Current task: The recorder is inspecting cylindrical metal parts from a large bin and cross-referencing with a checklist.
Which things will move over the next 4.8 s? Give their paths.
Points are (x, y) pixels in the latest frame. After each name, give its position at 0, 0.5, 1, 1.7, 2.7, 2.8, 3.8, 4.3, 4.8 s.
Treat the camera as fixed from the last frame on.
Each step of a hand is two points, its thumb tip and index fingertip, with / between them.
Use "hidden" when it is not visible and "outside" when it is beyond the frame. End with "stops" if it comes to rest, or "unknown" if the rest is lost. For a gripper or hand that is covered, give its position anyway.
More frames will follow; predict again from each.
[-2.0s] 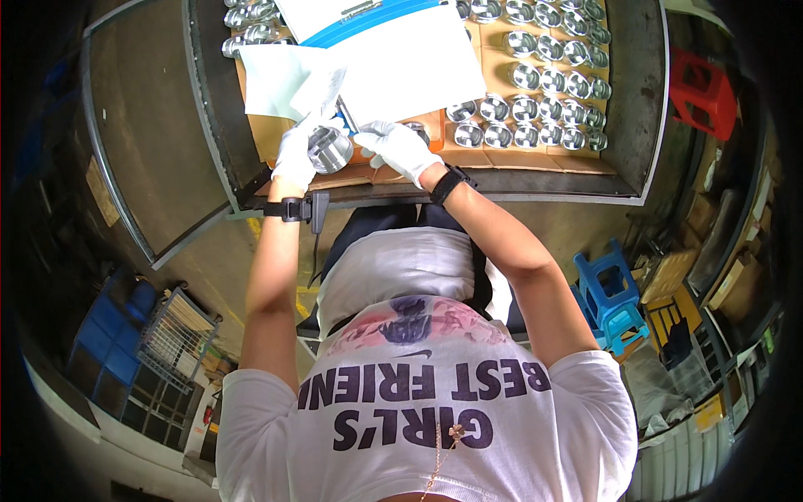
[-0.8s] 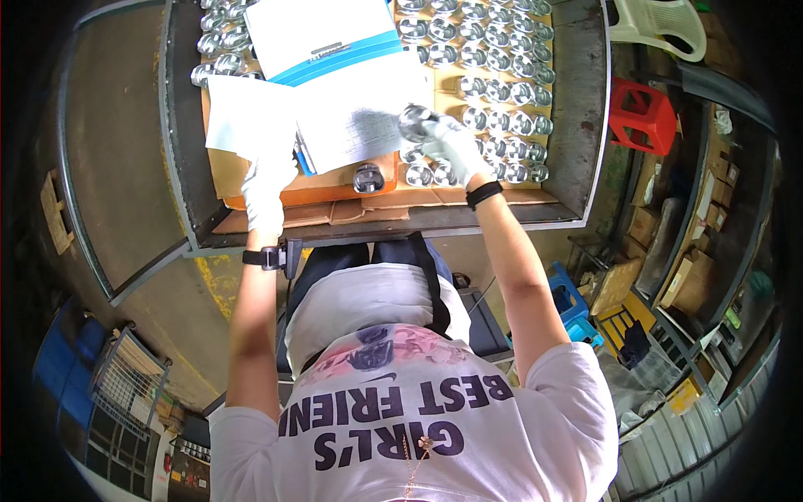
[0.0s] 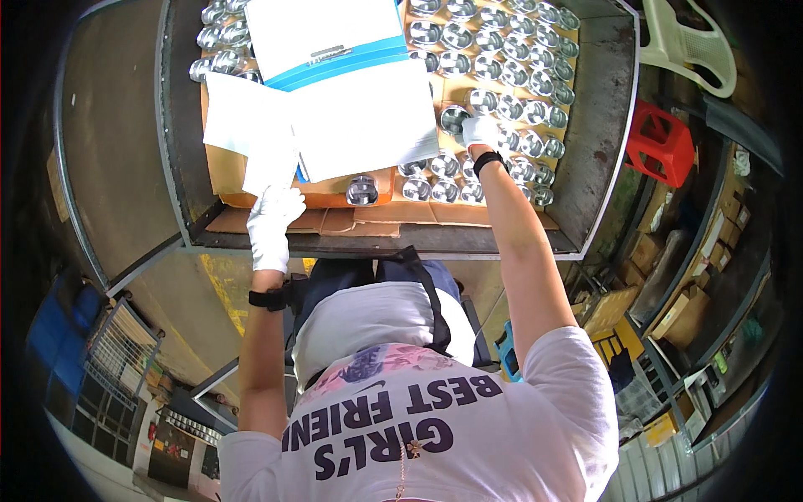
small white paper slip: (270, 162) (276, 171) (282, 168) (302, 165) (270, 135) (269, 138) (274, 185) (278, 187) (283, 186)
left hand: (279, 196)/(277, 183) (293, 202)/(287, 190) (288, 197)/(288, 187) (296, 187)/(294, 181) (291, 171)/(286, 166) (289, 172)/(285, 165) (256, 203)/(259, 197) stops
right hand: (468, 121)/(469, 124) (465, 119)/(468, 122) (464, 118)/(467, 119) (340, 166)/(330, 149) (352, 158)/(346, 150) (352, 161)/(347, 155) (355, 179)/(364, 164) (356, 173)/(366, 142) (352, 173)/(362, 144)

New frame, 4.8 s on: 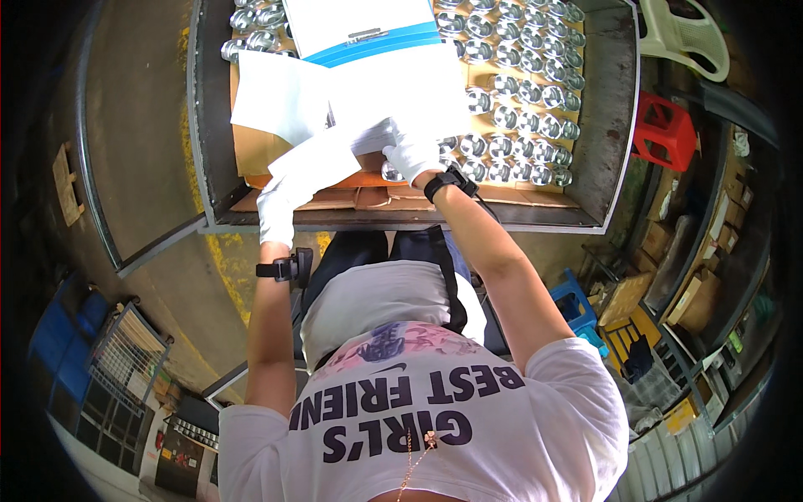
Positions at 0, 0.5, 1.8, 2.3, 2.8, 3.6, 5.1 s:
small white paper slip: (316, 162) (307, 170) (299, 169) (299, 171) (304, 170) (304, 172) (317, 166)
left hand: (292, 178)/(293, 172) (303, 196)/(292, 183) (289, 186)/(286, 181) (285, 188)/(285, 184) (290, 187)/(289, 183) (288, 190)/(287, 183) (303, 191)/(296, 179)
right hand: (385, 151)/(394, 125) (365, 146)/(371, 119) (347, 133)/(341, 120) (341, 114)/(343, 108) (348, 123)/(350, 112) (347, 143)/(351, 122) (377, 138)/(377, 123)

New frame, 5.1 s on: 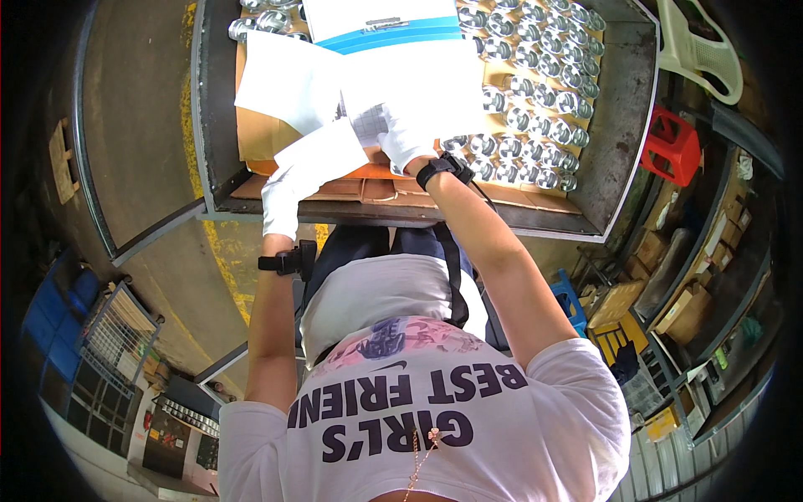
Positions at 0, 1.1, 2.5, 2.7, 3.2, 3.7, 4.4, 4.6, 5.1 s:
small white paper slip: (322, 154) (327, 156) (335, 153) (337, 153) (344, 149) (367, 124) (356, 129) stops
left hand: (307, 179)/(301, 166) (310, 177)/(305, 167) (320, 175)/(314, 163) (318, 172)/(315, 162) (321, 165)/(322, 157) (347, 131)/(351, 127) (342, 143)/(340, 137) stops
right hand: (386, 130)/(388, 114) (391, 131)/(387, 116) (405, 127)/(407, 113) (399, 130)/(407, 105) (402, 128)/(410, 103) (435, 115)/(440, 100) (500, 108)/(503, 111) (496, 107)/(498, 110) (487, 109)/(486, 110)

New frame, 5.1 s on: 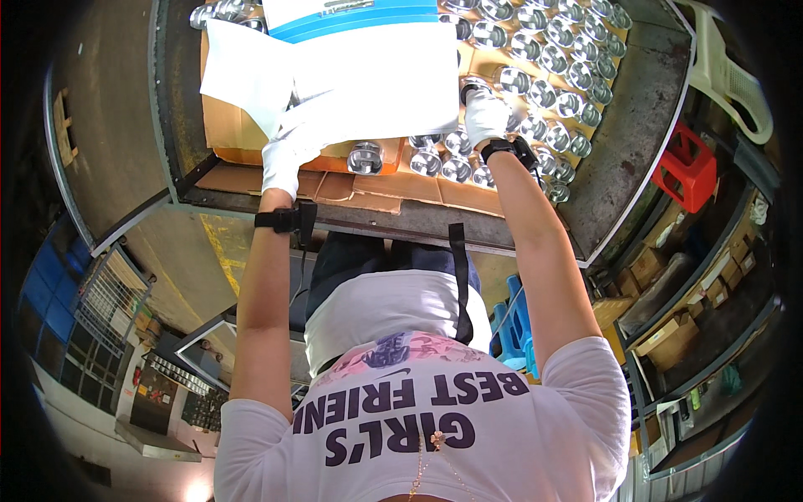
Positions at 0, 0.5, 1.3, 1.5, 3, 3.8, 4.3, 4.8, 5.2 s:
shiny metal piston: (474, 90) (477, 96) (459, 129) (435, 132) (413, 119) (415, 113) (407, 130) (406, 127) (410, 122)
small white paper slip: (320, 118) (320, 116) (320, 114) (318, 114) (321, 114) (316, 108) (301, 100) stops
left hand: (309, 134)/(306, 125) (313, 132)/(309, 123) (309, 124)/(311, 119) (309, 122)/(312, 117) (306, 121)/(306, 114) (309, 118)/(309, 107) (297, 112)/(301, 106) stops
right hand: (474, 101)/(474, 101) (475, 110)/(479, 106) (457, 143)/(462, 130) (441, 149)/(441, 133) (419, 141)/(419, 140) (422, 138)/(419, 132) (433, 143)/(430, 133) (424, 146)/(429, 137) (423, 144)/(431, 136)

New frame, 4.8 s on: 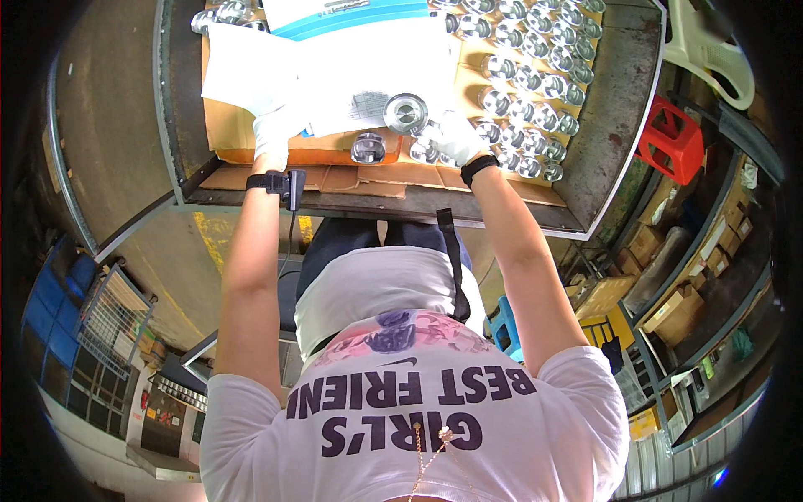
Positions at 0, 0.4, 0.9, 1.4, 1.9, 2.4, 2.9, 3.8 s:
shiny metal piston: (405, 114) (409, 111) (411, 114) (409, 117) (404, 120) (393, 143) (383, 134) (393, 120)
small white paper slip: (296, 97) (296, 97) (295, 96) (288, 96) (279, 100) hidden hidden hidden
left hand: (296, 104)/(299, 100) (295, 106)/(298, 101) (295, 106)/(297, 102) (295, 111)/(293, 104) (287, 107)/(279, 95) (369, 157)/(377, 144) (372, 151)/(378, 144) (354, 132)/(356, 121)
right hand: (422, 134)/(426, 126) (420, 133)/(427, 126) (423, 131)/(425, 125) (425, 134)/(429, 131) (421, 133)/(421, 123) (411, 143)/(401, 126) (406, 148)/(401, 132) (400, 141)/(411, 141)

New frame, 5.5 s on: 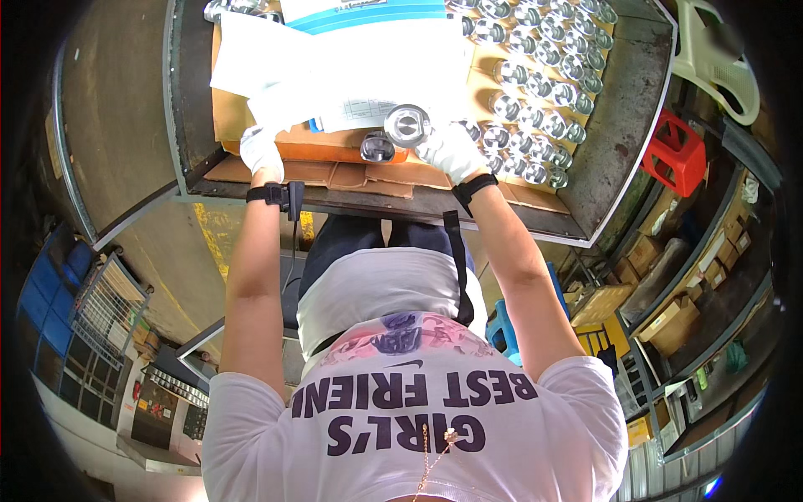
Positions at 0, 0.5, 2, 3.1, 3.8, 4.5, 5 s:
shiny metal piston: (406, 125) (410, 128) (417, 127) (424, 128) stops
left hand: (273, 123)/(268, 124) (296, 111)/(289, 113) (359, 124)/(345, 107) (381, 121)/(384, 83) (383, 117)/(393, 79) stops

